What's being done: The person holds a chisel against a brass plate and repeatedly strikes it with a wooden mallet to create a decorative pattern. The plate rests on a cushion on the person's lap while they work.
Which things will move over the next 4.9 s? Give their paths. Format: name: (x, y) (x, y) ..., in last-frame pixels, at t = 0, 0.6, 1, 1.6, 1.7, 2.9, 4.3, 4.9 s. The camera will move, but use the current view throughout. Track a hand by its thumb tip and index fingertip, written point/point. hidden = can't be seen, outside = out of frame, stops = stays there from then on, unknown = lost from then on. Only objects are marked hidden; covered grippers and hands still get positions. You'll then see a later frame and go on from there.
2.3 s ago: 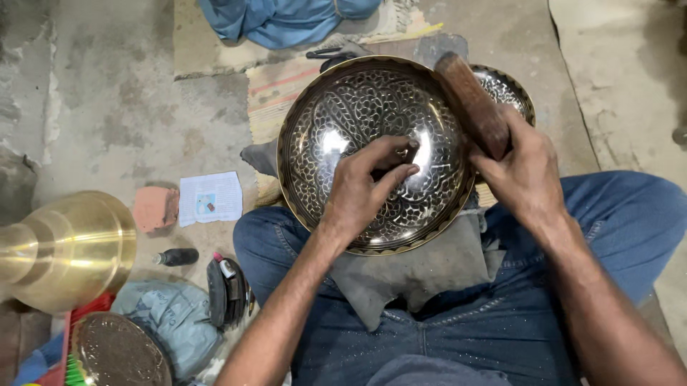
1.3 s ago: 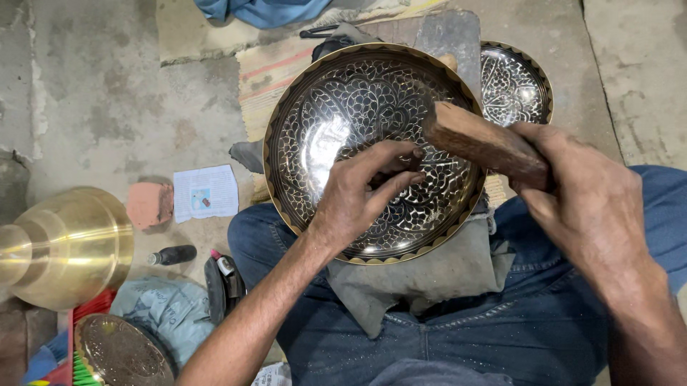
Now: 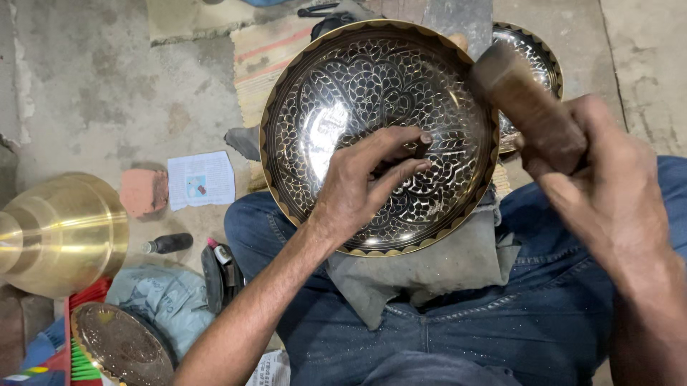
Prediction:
wooden block mallet: (530, 108) (491, 143) (501, 127) (519, 112) (488, 141) (505, 119) (497, 127) (496, 128)
right hand: (529, 150)/(554, 138) (538, 172)/(547, 141) (532, 161)/(549, 136) (537, 149)/(550, 129) (539, 168)/(553, 146) (536, 145)/(547, 126) (532, 146)/(546, 134) (528, 144)/(541, 125)

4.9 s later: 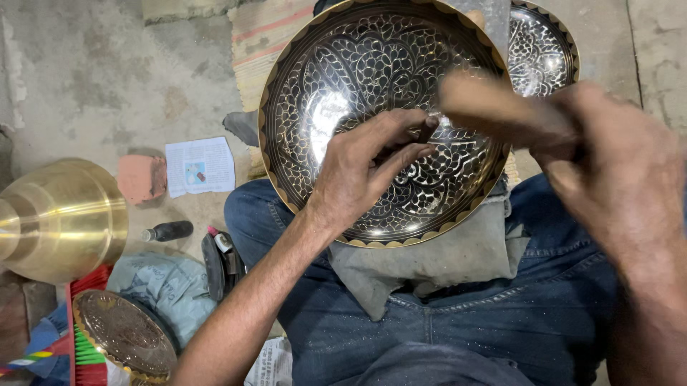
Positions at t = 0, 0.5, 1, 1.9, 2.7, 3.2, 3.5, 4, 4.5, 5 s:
wooden block mallet: (508, 114) (533, 97) (496, 128) (518, 120) (504, 130) (507, 121) (550, 99) (496, 129) (577, 75) (518, 122)
right hand: (541, 131)/(556, 110) (537, 135)/(559, 120) (550, 163)/(562, 143) (538, 153)/(556, 119) (539, 161)/(562, 138) (534, 158)/(548, 116) (543, 132)/(562, 97) (544, 176)/(556, 148) (536, 137)/(580, 98) (548, 140)/(556, 122)

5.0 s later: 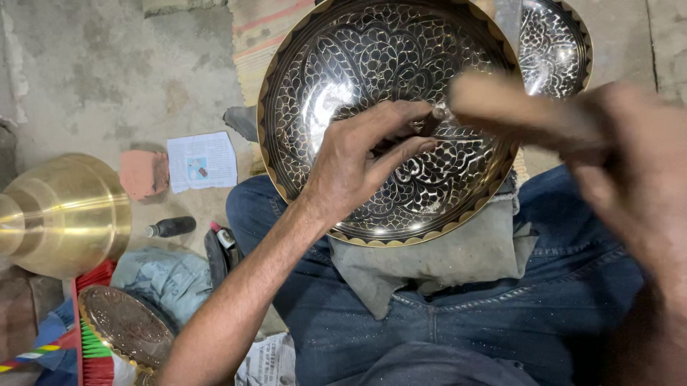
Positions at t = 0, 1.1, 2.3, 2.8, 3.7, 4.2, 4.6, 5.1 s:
wooden block mallet: (528, 116) (611, 81) (531, 122) (544, 113) (571, 110) (505, 146) (540, 136) (520, 146)
left hand: (423, 150)/(430, 112) (422, 149)/(428, 112) (423, 148)/(431, 108) (427, 151)/(436, 110) (429, 152)/(439, 113) (429, 149)/(444, 114) stops
right hand: (559, 135)/(568, 117) (552, 118)/(591, 92) (561, 156)/(575, 114) (540, 155)/(572, 127) (536, 171)/(579, 132) (544, 202)/(559, 164) (536, 198)/(570, 156) (539, 203)/(560, 174)

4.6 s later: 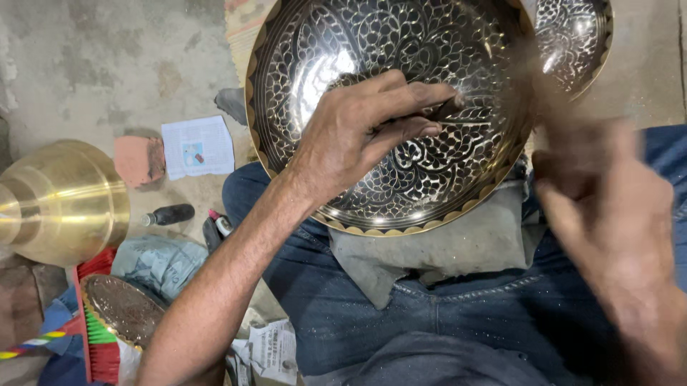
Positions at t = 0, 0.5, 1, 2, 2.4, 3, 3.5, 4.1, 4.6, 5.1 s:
wooden block mallet: (553, 116) (530, 127) (518, 132) (558, 132) (518, 135) (582, 135) (518, 143) (581, 142) (496, 145) (650, 48)
small metal chisel: (448, 109) (448, 110) (441, 112) (449, 110) (442, 113) (450, 112) (446, 115) (454, 115) (425, 139) (582, 311)
left hand: (430, 133)/(448, 97) (432, 132)/(451, 95) (431, 132)/(452, 91) (430, 132)/(451, 90) (432, 131)/(456, 94) (431, 132)/(455, 96) (431, 133)/(459, 98) (427, 134)/(456, 102) (417, 138)/(447, 119) (523, 305)/(560, 291)
right hand: (546, 182)/(584, 138) (548, 188)/(573, 157) (548, 184)/(567, 144) (559, 174)/(589, 142) (546, 182)/(569, 143) (539, 176)/(586, 139) (547, 196)/(570, 157) (536, 186)/(584, 145) (536, 192)/(551, 141) (563, 106)/(582, 102)

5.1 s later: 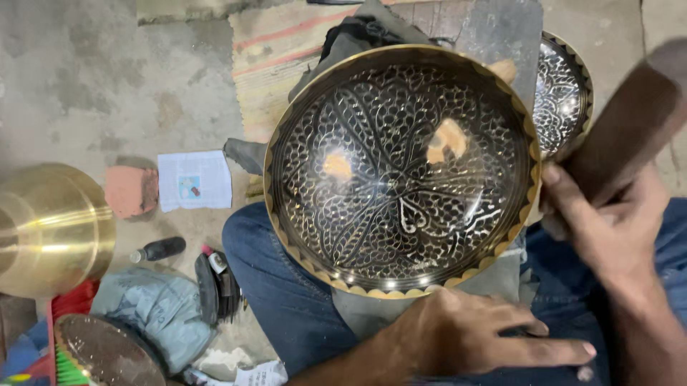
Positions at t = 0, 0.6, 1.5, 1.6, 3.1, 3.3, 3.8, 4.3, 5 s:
wooden block mallet: (628, 127) (581, 150) (572, 158) (563, 158) (551, 196) (536, 208) (562, 183) (533, 197) (554, 197)
small metal chisel: (576, 371) (559, 362) (402, 215) (411, 205) (436, 203) stops
large engraved black and brass plate: (401, 172) (408, 178) (418, 163) stops
left hand: (520, 361)/(555, 350) (538, 357)/(563, 343) (412, 222)/(405, 197) (417, 219)/(408, 194) (435, 224)/(435, 191) stops
right hand: (553, 169)/(569, 166) (534, 193)/(553, 167) (536, 203)/(571, 169) (531, 204)/(570, 170) (562, 236)/(573, 189) (565, 242)/(574, 202) (568, 253)/(590, 200) (561, 239)/(579, 208) (558, 233)/(583, 197)

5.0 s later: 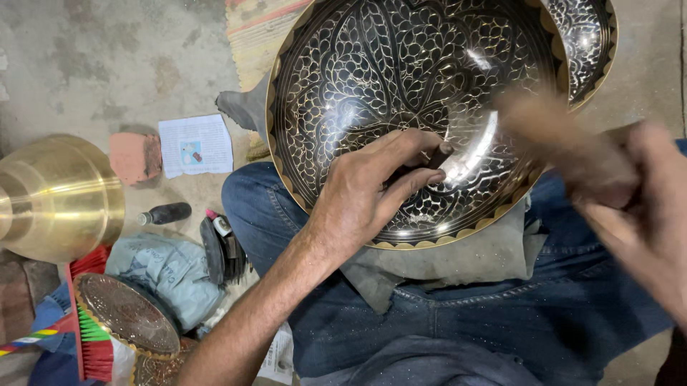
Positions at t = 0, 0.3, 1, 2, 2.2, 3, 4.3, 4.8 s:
wooden block mallet: (567, 148) (520, 166) (538, 168) (548, 165) (612, 139) (644, 194) (524, 186) (522, 187)
right hand: (570, 187)/(598, 147) (578, 209)/(584, 179) (573, 209)/(580, 173) (554, 220)/(565, 186) (550, 198)/(581, 153) (611, 184)/(606, 201) (564, 240)/(571, 204) (552, 229)/(569, 196)

